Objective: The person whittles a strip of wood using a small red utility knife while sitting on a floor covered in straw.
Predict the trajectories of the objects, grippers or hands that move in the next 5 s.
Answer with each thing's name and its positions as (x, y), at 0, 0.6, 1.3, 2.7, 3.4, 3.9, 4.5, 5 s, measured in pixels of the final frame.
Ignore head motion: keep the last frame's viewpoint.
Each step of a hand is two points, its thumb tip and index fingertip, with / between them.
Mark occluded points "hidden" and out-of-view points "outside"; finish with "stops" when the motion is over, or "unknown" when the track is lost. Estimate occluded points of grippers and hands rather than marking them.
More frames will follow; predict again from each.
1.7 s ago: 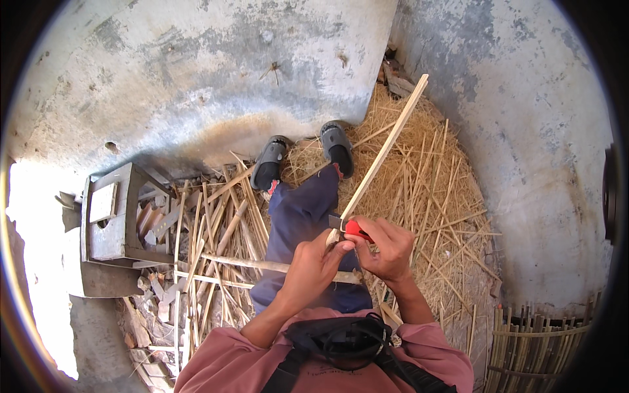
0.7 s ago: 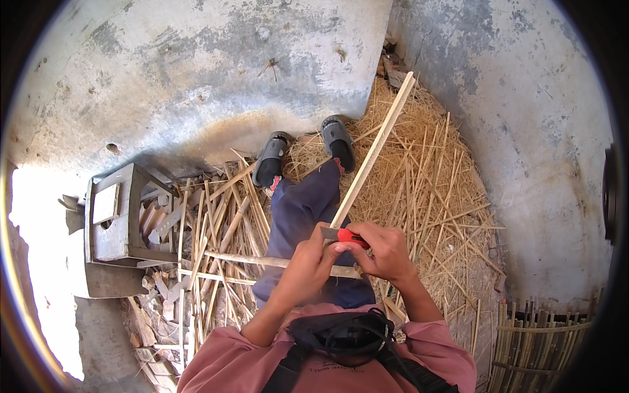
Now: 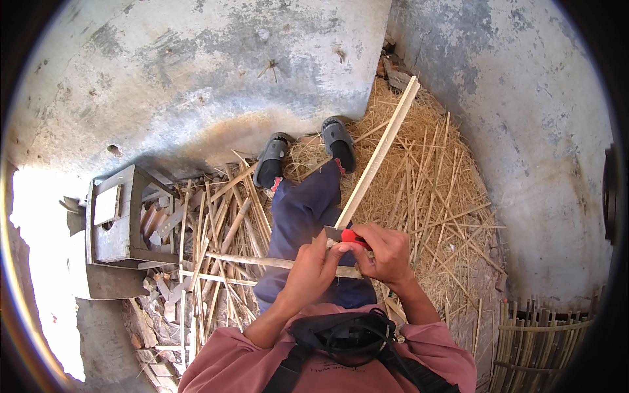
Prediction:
flat bamboo strip: (366, 180) (367, 181) (365, 179) (360, 190) (356, 209) (351, 208) (304, 209) (345, 197)
red utility knife: (349, 236) (351, 235) (349, 235) (361, 213) (404, 149) (400, 146) (414, 182) (421, 205)
left hand: (343, 241)/(341, 237) (345, 241)/(342, 236) (342, 243)/(339, 234) (336, 256)/(324, 250) (335, 262)/(324, 260) (326, 260)/(319, 262) (291, 242)/(298, 245) (331, 237)/(327, 223)
right hand: (347, 243)/(353, 230) (347, 241)/(354, 228) (345, 241)/(352, 228) (355, 217)/(364, 208) (399, 154)/(403, 149) (395, 149)/(400, 145) (445, 193)/(451, 202) (414, 206)/(412, 201)

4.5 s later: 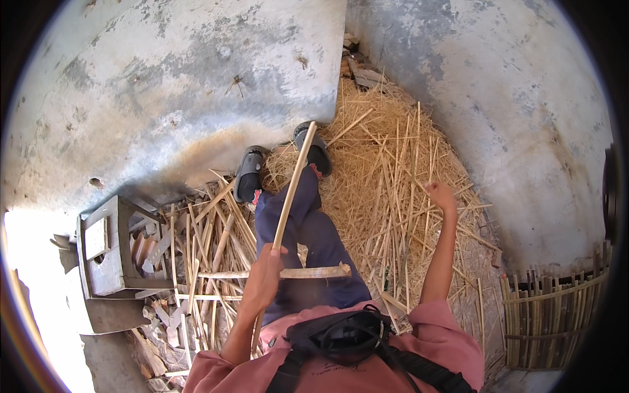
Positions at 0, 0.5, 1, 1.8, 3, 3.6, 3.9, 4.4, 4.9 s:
flat bamboo strip: (284, 216) (321, 199) (343, 195) (352, 189) (354, 186) (358, 188) (358, 189) (351, 207) (345, 212)
red utility knife: (389, 176) (400, 197) (370, 205) (344, 245) (341, 243) (344, 240) (346, 239) (368, 217) (379, 197)
left hand: (275, 250)/(284, 252) (313, 240)/(307, 227) (333, 246)/(320, 225) (346, 264)/(329, 223) (342, 253)/(333, 226) (343, 251)/(332, 227) (348, 256)/(331, 227) (342, 266)/(325, 237) (336, 272)/(318, 245)
right hand: (424, 182)/(432, 189) (393, 199)/(391, 195) (339, 220)/(338, 208) (334, 256)/(338, 236) (335, 250)/(339, 232) (340, 245)/(341, 230) (341, 244)/(344, 229) (357, 224)/(364, 208) (368, 205)/(376, 187)

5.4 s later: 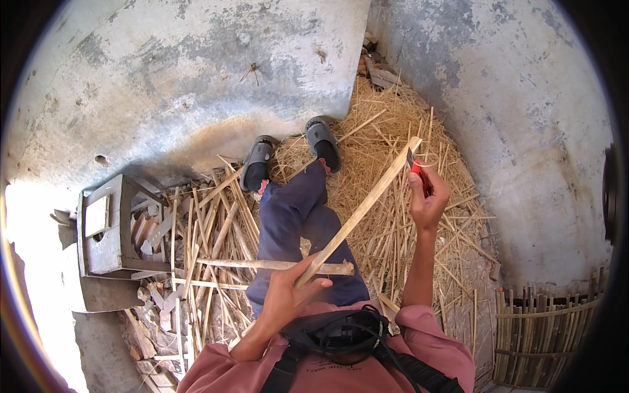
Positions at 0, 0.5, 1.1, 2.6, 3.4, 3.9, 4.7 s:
flat bamboo strip: (348, 227) (328, 239) (319, 207) (346, 198) (343, 199) (339, 197) (338, 195)
red utility knife: (416, 168) (438, 170) (418, 183) (335, 243) stops
left hand: (330, 282)/(317, 255) (306, 276)/(301, 261) (314, 250)/(297, 225) (338, 254)/(314, 223) (331, 247)/(316, 223) (335, 250)/(316, 228) (332, 247)/(320, 224)
right hand: (407, 173)/(411, 164) (437, 171)/(440, 169) (412, 190)/(413, 184) (334, 254)/(334, 234) (333, 247)/(335, 232) stops

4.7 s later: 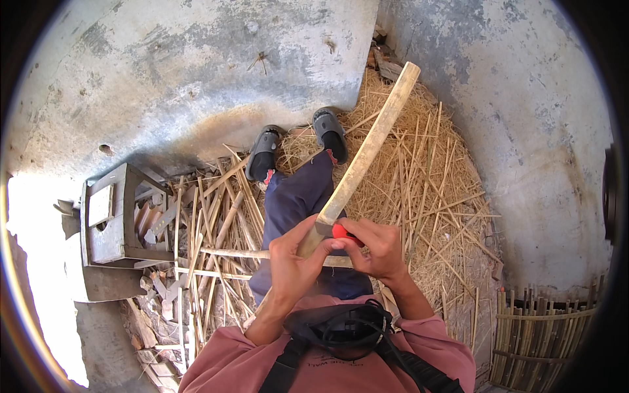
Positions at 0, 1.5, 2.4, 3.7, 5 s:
right hand: (336, 241)/(340, 222) (335, 229)/(338, 211) (335, 237)/(336, 217) (335, 234)/(336, 214) (336, 228)/(339, 212)

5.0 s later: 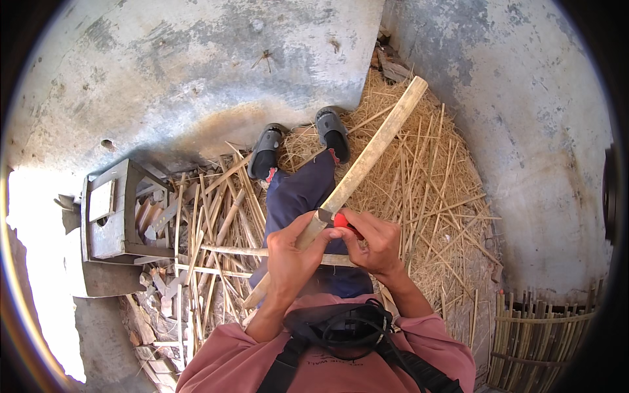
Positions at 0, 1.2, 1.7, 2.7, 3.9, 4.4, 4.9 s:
flat bamboo strip: (344, 190) (344, 196) (340, 210) (332, 202) (345, 184) (347, 188) (351, 189)
red utility knife: (341, 221) (343, 220) (381, 187) (425, 177) (340, 231) stops
left hand: (334, 229)/(322, 213) (335, 233)/(321, 226) (328, 243)/(314, 236) (323, 245)/(312, 227) (338, 243)/(329, 215) stops
right hand: (338, 227)/(341, 210) (346, 221)/(351, 207) (378, 193)/(382, 180) (420, 184)/(421, 175) (337, 240)/(340, 221) (339, 242)/(341, 223) (348, 242)/(345, 220)

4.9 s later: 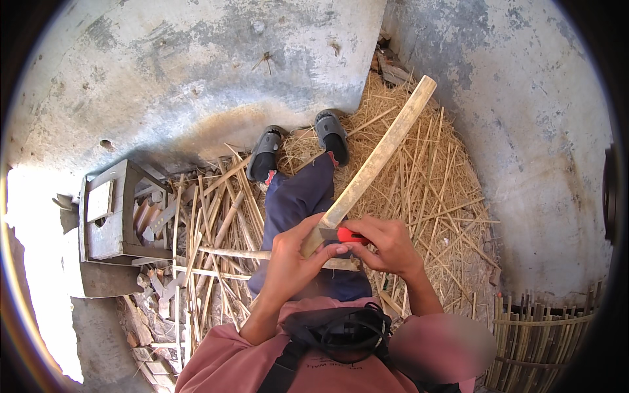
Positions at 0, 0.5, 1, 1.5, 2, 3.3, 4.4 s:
left hand: (342, 247)/(330, 217) (338, 245)/(328, 216) (336, 244)/(329, 220) (335, 241)/(328, 224) (340, 251)/(328, 223) (334, 242)/(327, 220) (336, 242)/(323, 232)

